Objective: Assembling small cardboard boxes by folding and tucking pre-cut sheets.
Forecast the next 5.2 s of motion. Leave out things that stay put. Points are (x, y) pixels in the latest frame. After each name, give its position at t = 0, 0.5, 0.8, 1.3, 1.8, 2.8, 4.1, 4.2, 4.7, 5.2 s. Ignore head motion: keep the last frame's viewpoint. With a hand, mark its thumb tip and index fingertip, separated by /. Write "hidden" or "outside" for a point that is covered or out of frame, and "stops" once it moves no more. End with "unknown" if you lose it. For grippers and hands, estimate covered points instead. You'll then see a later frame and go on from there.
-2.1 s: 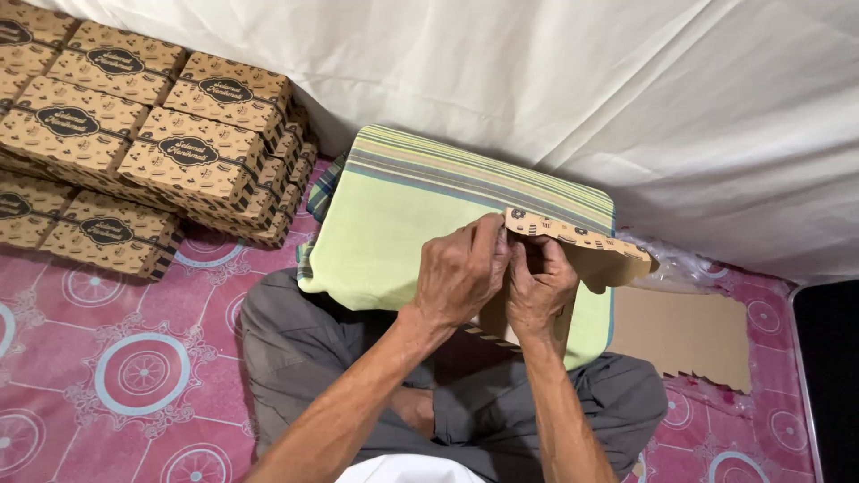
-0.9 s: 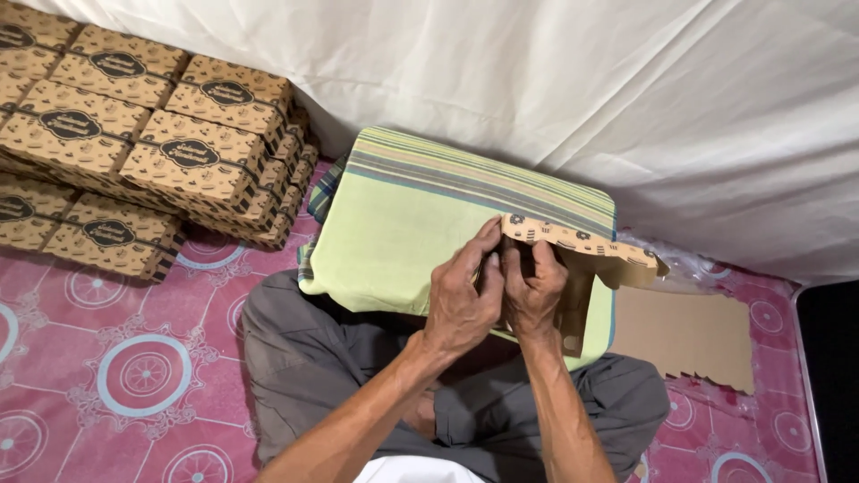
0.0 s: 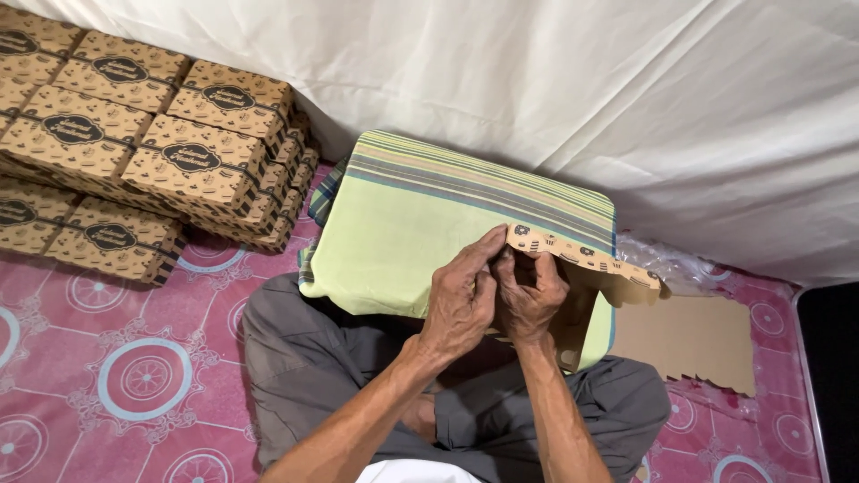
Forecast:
printed brown cardboard box: (564, 290) (562, 289) (560, 288) (560, 290) (562, 291) (512, 245) (465, 239) stops
left hand: (483, 270)/(508, 230) (494, 257)/(501, 231) (491, 245)/(498, 232) (491, 249)/(498, 238) (503, 254)/(501, 240) (452, 175)/(456, 190) (543, 263)/(538, 263) (546, 263)/(538, 266) (539, 256)/(545, 250) (542, 267)/(549, 259)
right hand: (503, 250)/(514, 248) (508, 252)/(507, 246) (517, 251)/(512, 256) (525, 262)/(516, 271) (516, 261)/(512, 259) (603, 308)/(628, 298) (576, 261)/(569, 259) (572, 261)/(563, 261) (573, 265)/(562, 262) (553, 264)/(560, 267)

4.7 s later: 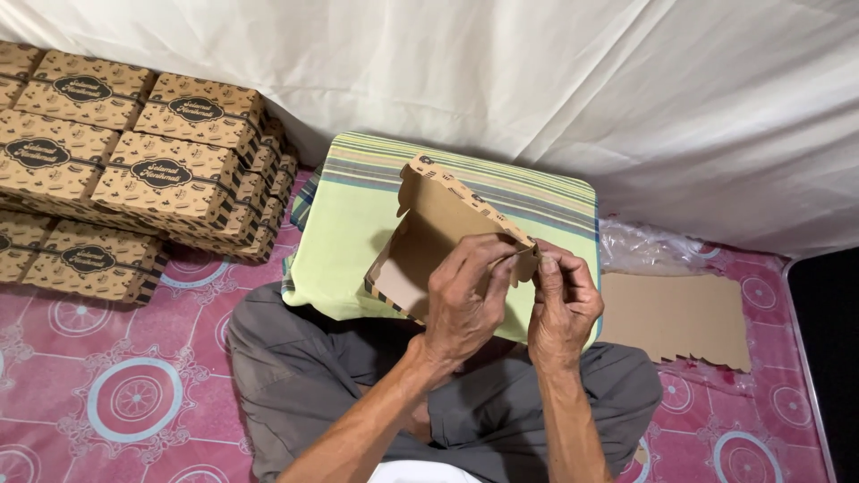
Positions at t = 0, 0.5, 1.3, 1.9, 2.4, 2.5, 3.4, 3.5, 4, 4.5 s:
left hand: (511, 257)/(516, 250) (514, 268)/(519, 259) (511, 264)/(514, 266) (511, 267)/(515, 268) (505, 264)/(507, 260) (502, 263)/(503, 260) (513, 264)/(512, 269) (514, 263)/(513, 268) (506, 264)/(510, 265) (507, 264)/(505, 262)
right hand: (549, 262)/(539, 259) (528, 262)/(536, 265) (526, 263)/(534, 266) (524, 260)/(531, 263) (535, 271)/(529, 269) (534, 271)/(528, 269) (532, 268)/(527, 262) (528, 267)/(525, 263) (524, 271)/(526, 264) (519, 269)/(526, 260)

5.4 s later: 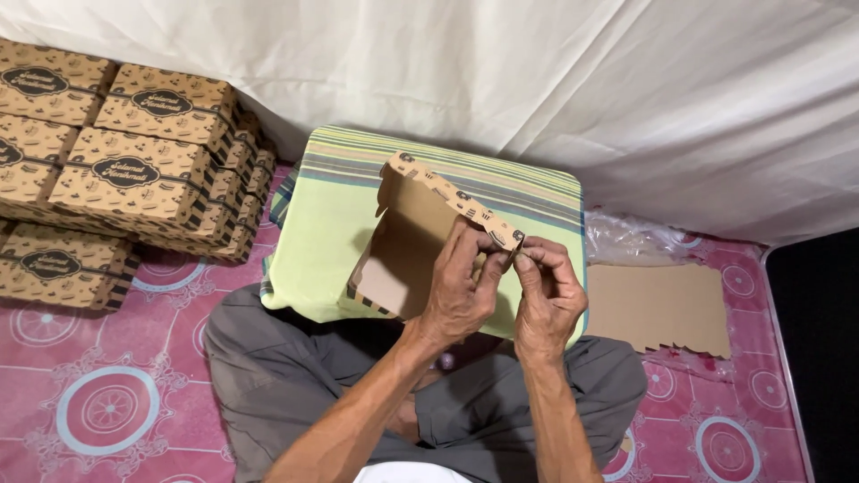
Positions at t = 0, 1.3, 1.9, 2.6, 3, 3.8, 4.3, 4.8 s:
printed brown cardboard box: (421, 239) (428, 234) (436, 222) (430, 229) (436, 245) (438, 247) (449, 249) (453, 251)
left hand: (501, 251)/(498, 255) (508, 259)/(503, 262) (499, 250)/(504, 250) (525, 224)/(519, 228) (514, 209)/(509, 210) (506, 207)/(503, 206) (443, 249)/(453, 249) (402, 196)/(392, 174)
right hand: (521, 255)/(521, 253) (528, 258)/(525, 257) (512, 262)/(520, 259) (534, 224)/(539, 219) (532, 220)/(531, 206) (517, 206)/(533, 198) (537, 197)/(534, 185) (540, 200)/(548, 172)

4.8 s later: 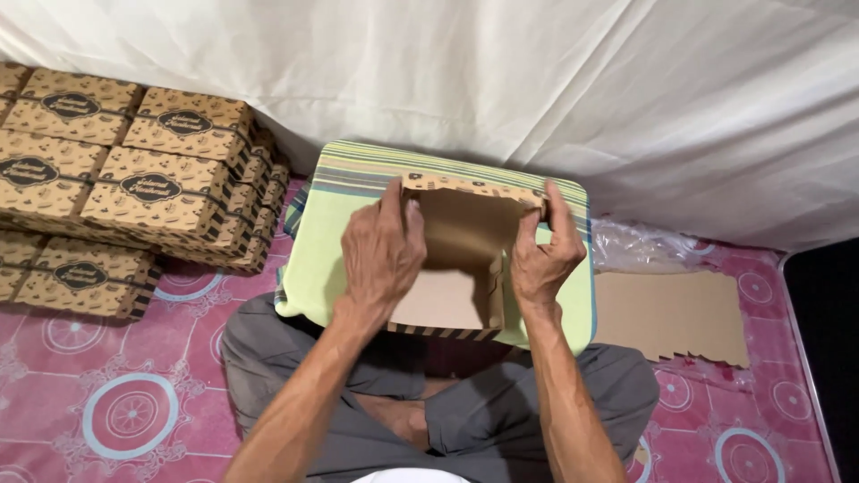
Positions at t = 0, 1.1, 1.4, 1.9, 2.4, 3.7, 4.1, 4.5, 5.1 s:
printed brown cardboard box: (456, 255) (453, 281) (449, 282) (450, 285) (450, 285) (451, 282) stops
left hand: (406, 202)/(398, 182) (389, 314)/(411, 280) (387, 322)/(408, 284) (384, 320)/(406, 285) (400, 336)/(409, 285) (406, 321)/(428, 294) (414, 320)/(430, 291) (476, 324)/(491, 300) (331, 298)/(331, 277)
right hand: (540, 205)/(547, 178) (512, 310)/(503, 293) (508, 320)/(500, 295) (510, 329)/(503, 304) (509, 328)/(503, 307) (500, 336)/(498, 306) (492, 323)/(481, 300) (490, 321)/(483, 300) (493, 328)/(487, 301)

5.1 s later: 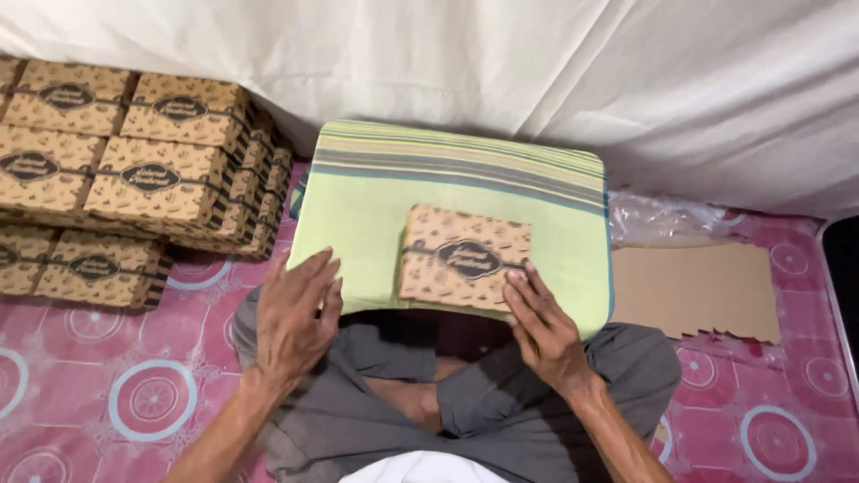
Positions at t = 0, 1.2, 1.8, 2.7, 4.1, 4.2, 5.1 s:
printed brown cardboard box: (464, 259) (477, 246) stops
left hand: (336, 282)/(336, 260) (444, 223)/(430, 186) (416, 269)/(414, 266) (421, 271)/(409, 268) (423, 299)/(454, 263) (430, 293)/(457, 268) (430, 293)/(453, 259)
right hand: (506, 313)/(499, 285) (530, 251)/(534, 228) (523, 262)/(526, 232) (517, 274)/(530, 239) (548, 296)/(546, 282) (539, 292)/(547, 280) (549, 283)/(550, 275)

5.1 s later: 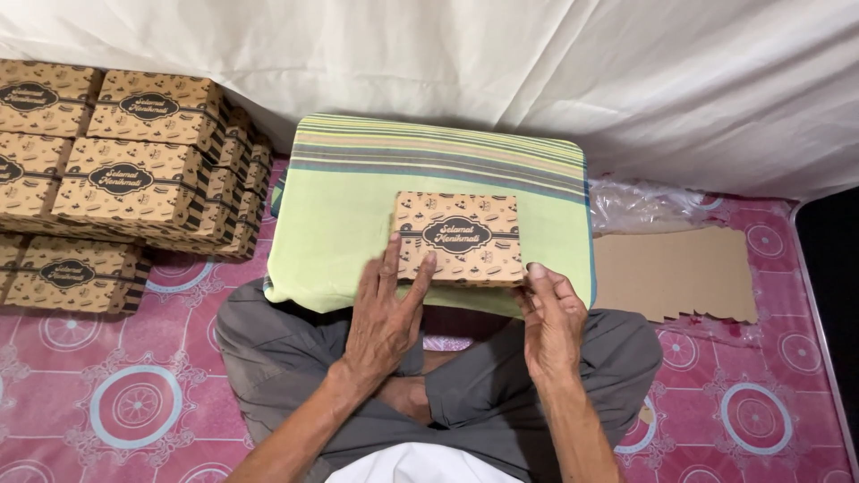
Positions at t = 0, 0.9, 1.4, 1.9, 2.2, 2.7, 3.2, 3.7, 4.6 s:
left hand: (415, 289)/(436, 254) (455, 282)/(478, 248) (466, 284)/(472, 248) (462, 282)/(475, 254) (457, 279)/(477, 254) (458, 286)/(488, 255) (460, 286)/(488, 261) (452, 244)/(450, 234) (449, 194)/(449, 197)
right hand: (533, 273)/(533, 266) (496, 309)/(517, 282) (507, 285)/(518, 264) (513, 277)/(515, 268) (513, 284)/(520, 267) (514, 289)/(513, 269) (527, 263)/(536, 239) (495, 203)/(488, 175) (506, 205)/(498, 182)

